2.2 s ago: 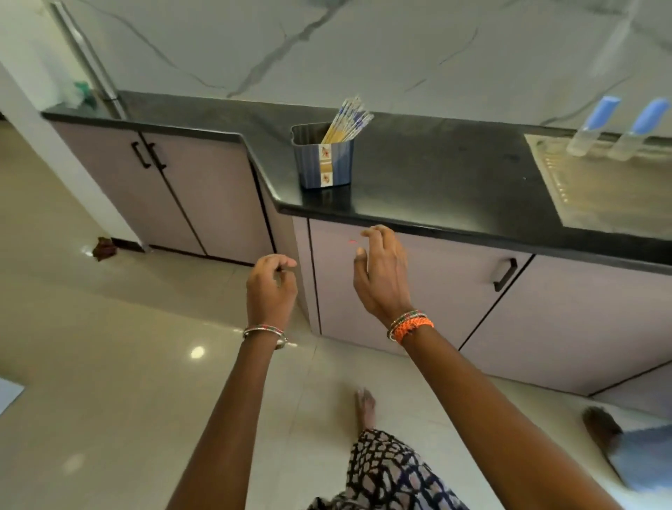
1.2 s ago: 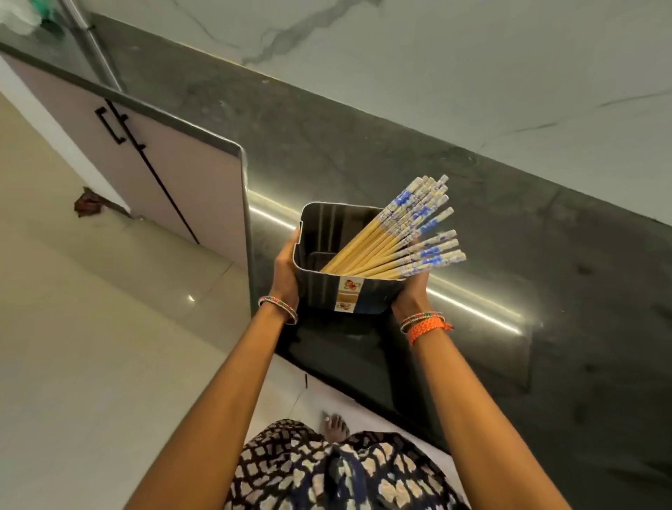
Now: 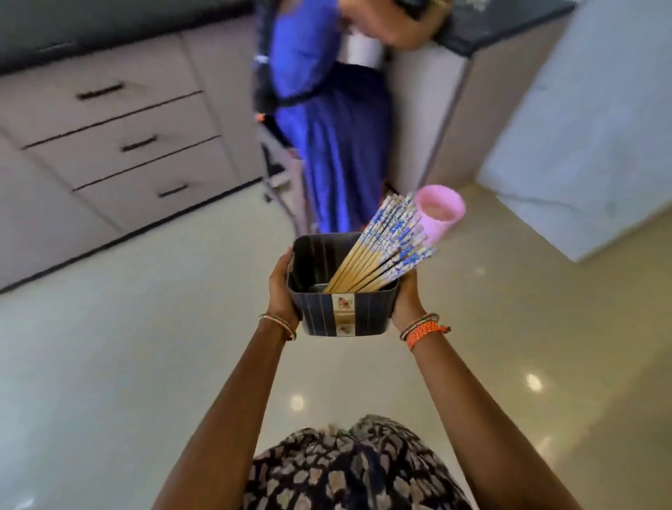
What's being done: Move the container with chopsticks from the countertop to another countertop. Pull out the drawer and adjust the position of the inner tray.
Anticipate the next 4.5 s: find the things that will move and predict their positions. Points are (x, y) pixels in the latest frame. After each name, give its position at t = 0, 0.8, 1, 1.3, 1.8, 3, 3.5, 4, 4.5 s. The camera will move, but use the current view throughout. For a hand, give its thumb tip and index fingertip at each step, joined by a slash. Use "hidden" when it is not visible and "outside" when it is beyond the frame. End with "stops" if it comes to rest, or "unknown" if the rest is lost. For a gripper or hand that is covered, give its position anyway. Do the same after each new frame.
dark ribbed chopstick container: (343, 290) (155, 105) (117, 66) (70, 17) outside outside stops
beige drawer with black rim: (105, 90) (105, 90) (105, 90) (105, 90) (105, 90) (117, 109) (121, 111) (115, 110) (125, 130)
left hand: (296, 251)/(320, 257) (95, 72)/(118, 81) (56, 35)/(78, 49) outside outside (95, 93)/(99, 97) (65, 67)/(67, 63) (82, 93)/(85, 98) (96, 130)/(97, 136)
right hand: (397, 250)/(367, 244) (170, 50)/(166, 63) (130, 12)/(119, 25) outside outside (108, 80)/(111, 86) (112, 88)/(115, 94) (115, 91)/(112, 91) (128, 123)/(135, 126)

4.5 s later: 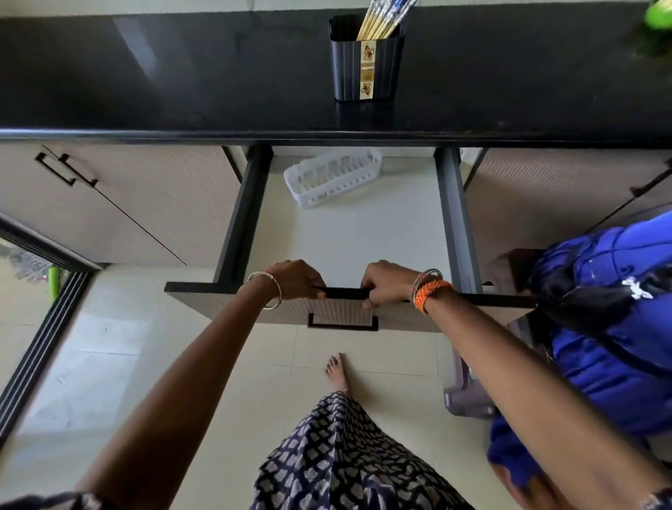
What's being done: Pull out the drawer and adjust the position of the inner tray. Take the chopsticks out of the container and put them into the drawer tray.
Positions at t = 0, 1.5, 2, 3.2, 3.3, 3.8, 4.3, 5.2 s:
beige drawer with black rim: (349, 233) (352, 267) stops
white slotted plastic tray: (333, 176) (341, 214) (346, 261) stops
left hand: (325, 295)/(322, 291) (291, 240)/(303, 235) (299, 280)/(310, 275) (342, 30)/(347, 8) (347, 39)/(351, 19) (324, 57)/(338, 46) (326, 56)/(337, 48) (285, 70)/(302, 58)
right hand: (367, 304)/(372, 302) (387, 242)/(373, 238) (387, 281)/(375, 283) outside/(420, 2) outside/(415, 9) (397, 1)/(397, 2) outside outside

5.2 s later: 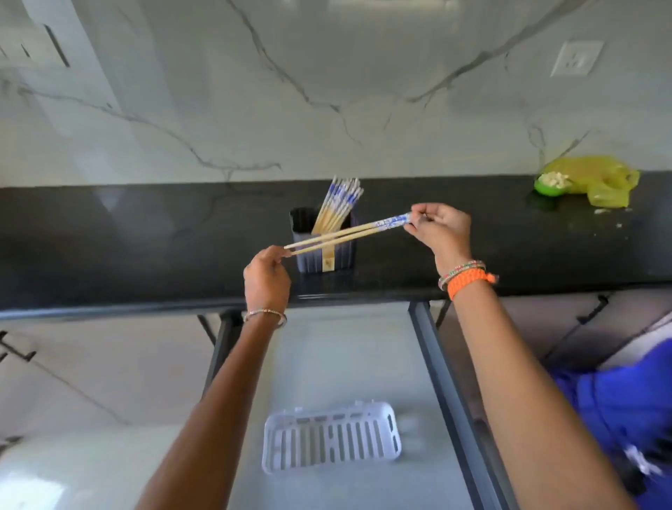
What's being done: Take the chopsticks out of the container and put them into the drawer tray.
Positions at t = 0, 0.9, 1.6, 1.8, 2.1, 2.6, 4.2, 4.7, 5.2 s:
blue-patterned wooden chopsticks: (352, 233) (338, 434) (327, 455) (325, 460) (331, 462) stops
blue-patterned wooden chopsticks: hidden hidden hidden hidden hidden hidden (345, 393) (336, 427) (330, 428)
left hand: (271, 267)/(287, 255) (271, 442)/(266, 443) (269, 440)/(269, 446) (268, 442)/(267, 445) (268, 444)/(267, 446) (304, 253)/(309, 245) (269, 443)/(260, 436) (269, 456)/(269, 465) (270, 455)/(267, 453)
right hand: (411, 217)/(410, 211) (387, 418)/(385, 412) (380, 433)/(374, 429) (350, 440)/(339, 438) (340, 443)/(322, 457) (373, 251)/(360, 249) (385, 387)/(385, 396) (372, 418)/(373, 422) (362, 424)/(365, 419)

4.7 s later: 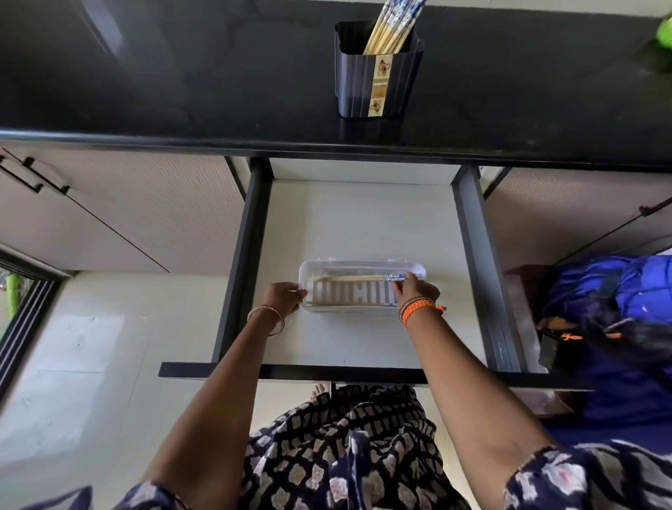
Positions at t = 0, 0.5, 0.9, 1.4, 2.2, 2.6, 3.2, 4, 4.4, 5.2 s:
blue-patterned wooden chopsticks: hidden hidden hidden hidden (424, 15) outside (376, 269) (356, 284) (355, 287) (360, 283)
left hand: (304, 294)/(305, 299) (305, 293)/(302, 291) (299, 264)/(295, 259) (361, 54)/(368, 18) (359, 59)/(367, 52) outside (339, 273)/(347, 282) (301, 288)/(300, 291) (300, 290)/(298, 293) (369, 33)/(377, 13)
right hand: (406, 273)/(407, 275) (393, 278)/(398, 273) (384, 276)/(384, 272) (447, 24)/(437, 26) outside/(433, 1) outside (402, 257)/(411, 257) (372, 289)/(352, 280) (373, 287)/(351, 283) (438, 10)/(431, 8)

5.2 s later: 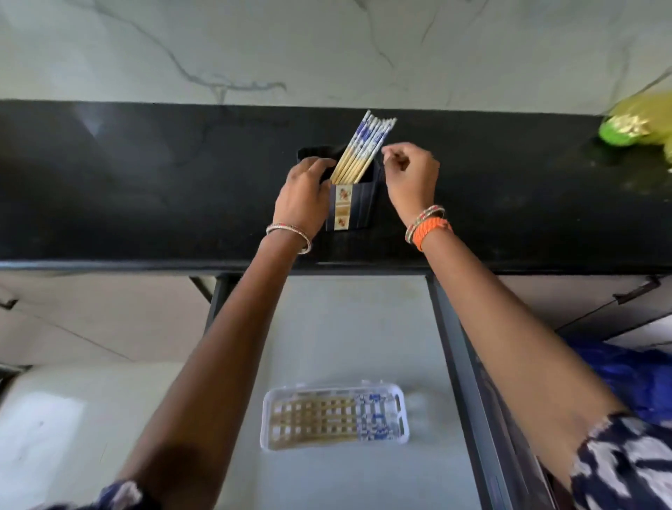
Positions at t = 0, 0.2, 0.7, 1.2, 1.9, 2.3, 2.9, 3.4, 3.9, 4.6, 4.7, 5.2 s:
blue-patterned wooden chopsticks: hidden (369, 157) (377, 153) (428, 159) (348, 424) (331, 422) (331, 419) (330, 421) (331, 438) hidden hidden hidden
blue-patterned wooden chopsticks: hidden hidden hidden hidden hidden hidden hidden hidden hidden (366, 156) (366, 155) (371, 143)
left hand: (323, 180)/(331, 160) (304, 180)/(320, 168) (305, 182)/(319, 178) (272, 234)/(294, 217) (258, 419)/(259, 413) (262, 430)/(263, 432) (263, 431)/(265, 426) (263, 432)/(266, 428) (262, 350)/(272, 336) (314, 177)/(328, 177) (317, 178)/(328, 177) (311, 178)/(325, 174)
right hand: (390, 156)/(384, 153) (377, 138)/(382, 144) (384, 133)/(386, 150) (470, 127)/(458, 145) (393, 405)/(401, 425) (376, 408)/(386, 409) (336, 415)/(339, 411) (316, 421)/(315, 399) (324, 346)/(321, 343) (378, 134)/(378, 142) (377, 135)/(377, 142) (388, 120)/(384, 127)

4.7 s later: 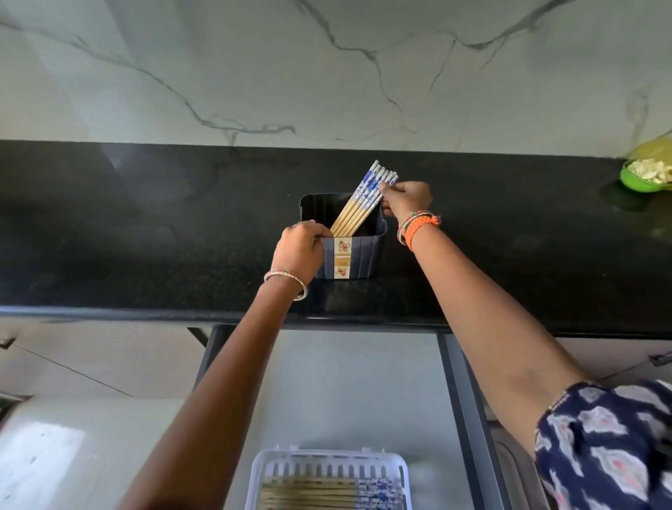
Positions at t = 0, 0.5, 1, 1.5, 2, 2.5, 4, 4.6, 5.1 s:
blue-patterned wooden chopsticks: (368, 210) (372, 201) (411, 242) (349, 489) (328, 490) (323, 509) (325, 470) hidden hidden
blue-patterned wooden chopsticks: hidden hidden hidden hidden hidden hidden (372, 199) (362, 319) (335, 464)
left hand: (315, 232)/(328, 230) (310, 232)/(325, 228) (270, 280)/(285, 261) (255, 472)/(253, 456) (257, 485)/(254, 478) (254, 490)/(252, 473) (313, 233)/(320, 230) (260, 356)/(281, 339) (250, 497)/(254, 473)
right hand: (381, 185)/(381, 192) (393, 172)/(389, 179) (476, 223)/(470, 228) (401, 446)/(399, 457) (377, 476)/(386, 461) (370, 481)/(364, 477) (387, 167)/(385, 185) (433, 312)/(432, 319) (380, 470)/(378, 464)

